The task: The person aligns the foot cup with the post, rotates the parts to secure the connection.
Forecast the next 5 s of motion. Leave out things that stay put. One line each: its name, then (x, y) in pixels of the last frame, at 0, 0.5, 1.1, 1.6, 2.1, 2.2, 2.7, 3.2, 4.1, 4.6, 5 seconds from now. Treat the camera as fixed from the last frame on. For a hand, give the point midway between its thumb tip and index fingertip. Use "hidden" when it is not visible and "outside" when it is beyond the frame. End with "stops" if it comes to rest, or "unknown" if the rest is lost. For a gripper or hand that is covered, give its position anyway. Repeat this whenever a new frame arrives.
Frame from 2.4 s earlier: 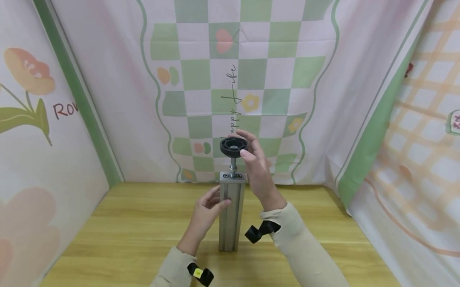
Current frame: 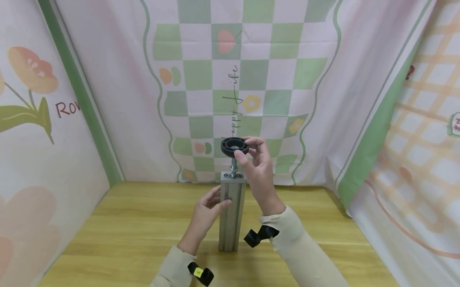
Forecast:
right hand: (251, 148) (251, 140) (252, 144) (249, 150) (254, 140) (255, 138) (249, 141) (251, 144) (251, 141) (252, 146) (252, 151)

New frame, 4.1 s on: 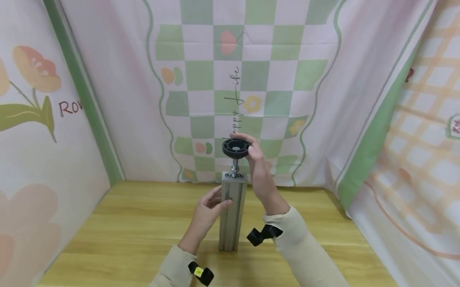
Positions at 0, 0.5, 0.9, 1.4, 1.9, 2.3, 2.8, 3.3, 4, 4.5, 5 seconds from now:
right hand: (252, 142) (253, 146) (253, 151) (258, 139) (249, 140) (252, 142) (252, 147) (250, 146) (248, 141) (251, 146) (248, 151)

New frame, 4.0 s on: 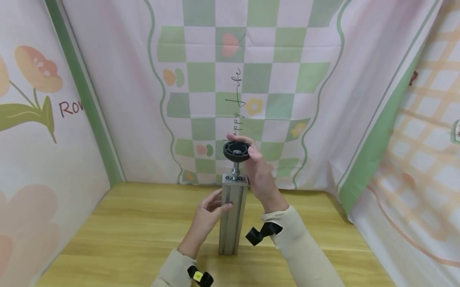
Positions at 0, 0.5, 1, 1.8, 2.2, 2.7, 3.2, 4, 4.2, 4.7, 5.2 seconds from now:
right hand: (250, 144) (252, 148) (250, 153) (257, 140) (254, 141) (255, 146) (253, 152) (253, 142) (254, 143) (255, 146) (255, 152)

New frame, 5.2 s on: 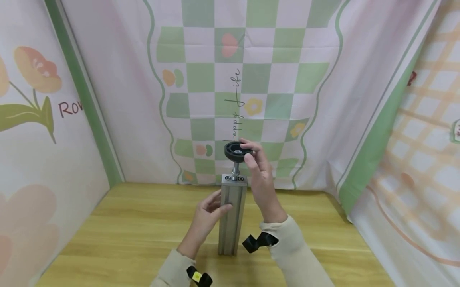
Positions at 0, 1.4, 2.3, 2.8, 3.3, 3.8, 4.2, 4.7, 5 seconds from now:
right hand: (254, 152) (253, 148) (255, 142) (251, 144) (254, 149) (248, 152) (244, 148) (251, 141) (251, 142)

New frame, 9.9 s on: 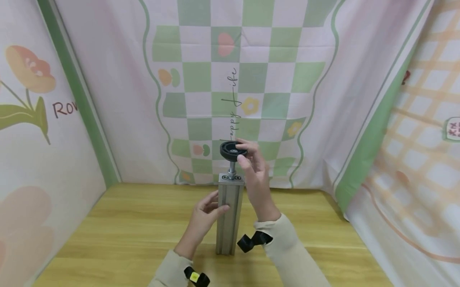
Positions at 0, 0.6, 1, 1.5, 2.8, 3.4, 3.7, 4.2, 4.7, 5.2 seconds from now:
right hand: (247, 153) (253, 148) (247, 141) (248, 144) (244, 150) (249, 146) (251, 149) (248, 153) (243, 149) (249, 143)

